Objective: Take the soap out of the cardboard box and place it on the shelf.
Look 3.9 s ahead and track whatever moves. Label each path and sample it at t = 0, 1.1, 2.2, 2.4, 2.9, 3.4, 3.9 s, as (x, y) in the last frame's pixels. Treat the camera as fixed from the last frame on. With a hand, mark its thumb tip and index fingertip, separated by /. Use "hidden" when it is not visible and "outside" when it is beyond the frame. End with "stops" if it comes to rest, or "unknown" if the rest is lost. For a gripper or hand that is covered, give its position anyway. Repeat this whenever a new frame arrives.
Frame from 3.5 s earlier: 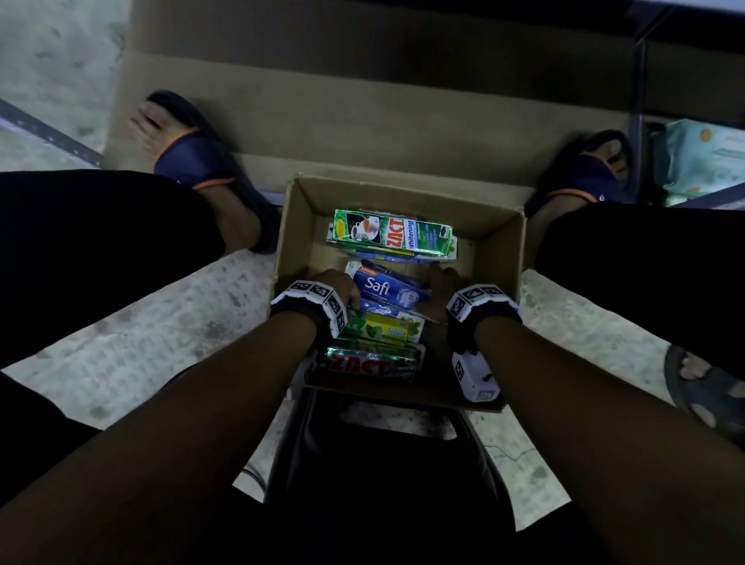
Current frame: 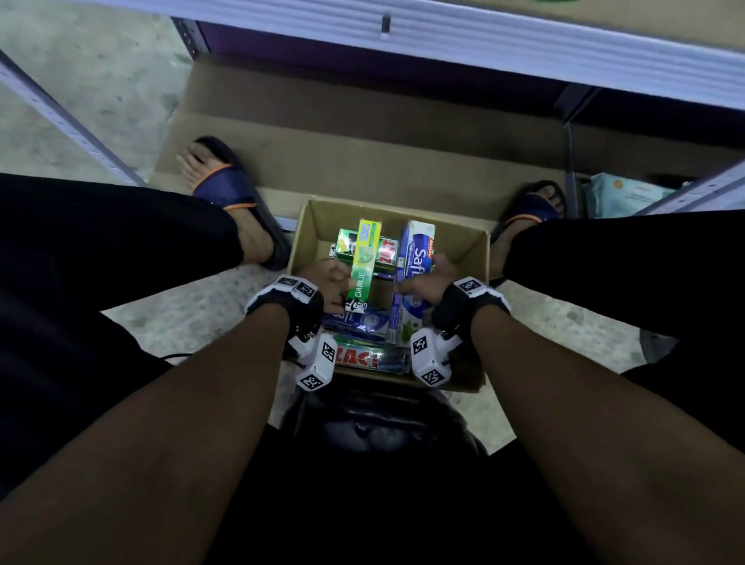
green and yellow Darlie box: (364, 266) (393, 170) outside outside outside outside outside
blue Safi box: (412, 280) (467, 205) outside outside outside outside outside
left hand: (353, 282)/(352, 277) (373, 190)/(367, 178) outside outside outside outside outside
right hand: (396, 289)/(418, 267) (433, 218)/(474, 164) outside outside outside outside (509, 74)/(506, 58)

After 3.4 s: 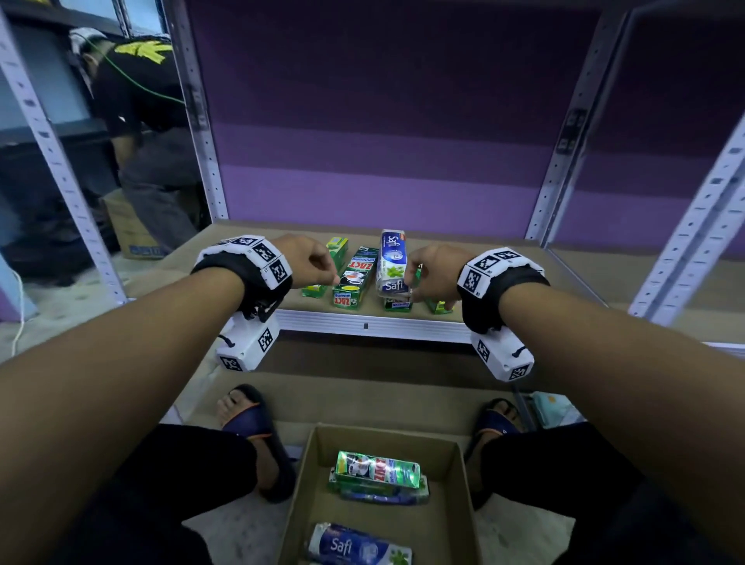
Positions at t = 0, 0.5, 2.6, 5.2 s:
left hand: (338, 280)/(332, 277) (339, 324)/(336, 323) outside unknown
right hand: (415, 296)/(412, 286) (424, 344)/(421, 338) (395, 560)/(392, 540) unknown

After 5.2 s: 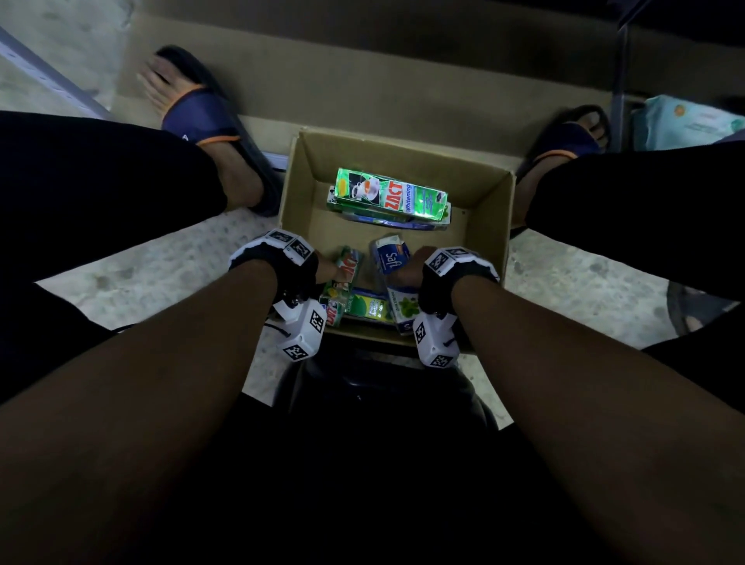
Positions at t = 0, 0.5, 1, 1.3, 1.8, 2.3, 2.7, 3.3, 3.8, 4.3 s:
green Zact box: hidden hidden (346, 261) (346, 249) (343, 228) (303, 118) outside outside outside outside
blue Safi box: hidden hidden (394, 263) (397, 253) (408, 230) (422, 130) outside outside outside outside

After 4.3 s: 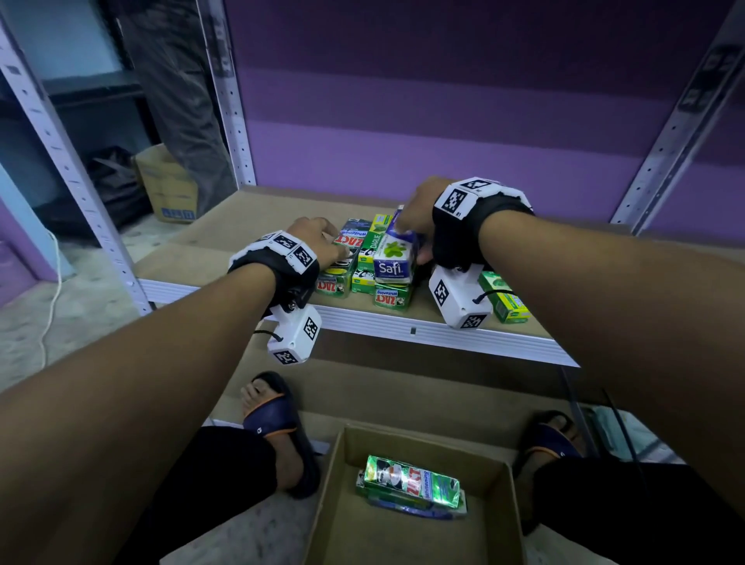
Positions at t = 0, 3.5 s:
right hand: (400, 241)/(416, 231) (451, 510)/(445, 472)

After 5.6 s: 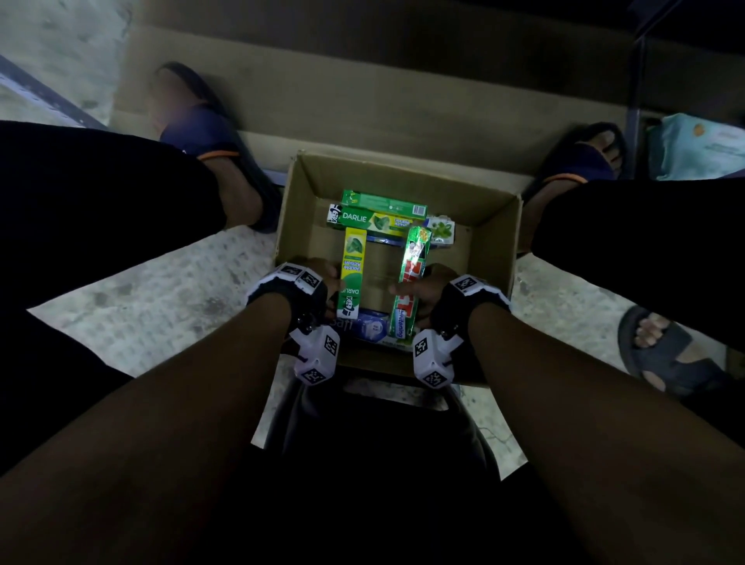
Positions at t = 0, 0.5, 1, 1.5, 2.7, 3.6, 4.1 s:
green and yellow Darlie box: hidden hidden (361, 253) (358, 247) hidden outside outside
green Zact box: (409, 282) (413, 275) (429, 258) (445, 250) hidden hidden outside
right hand: (386, 287)/(412, 284) (389, 281)/(405, 278) (403, 271)/(416, 265) (408, 270)/(429, 253) unknown

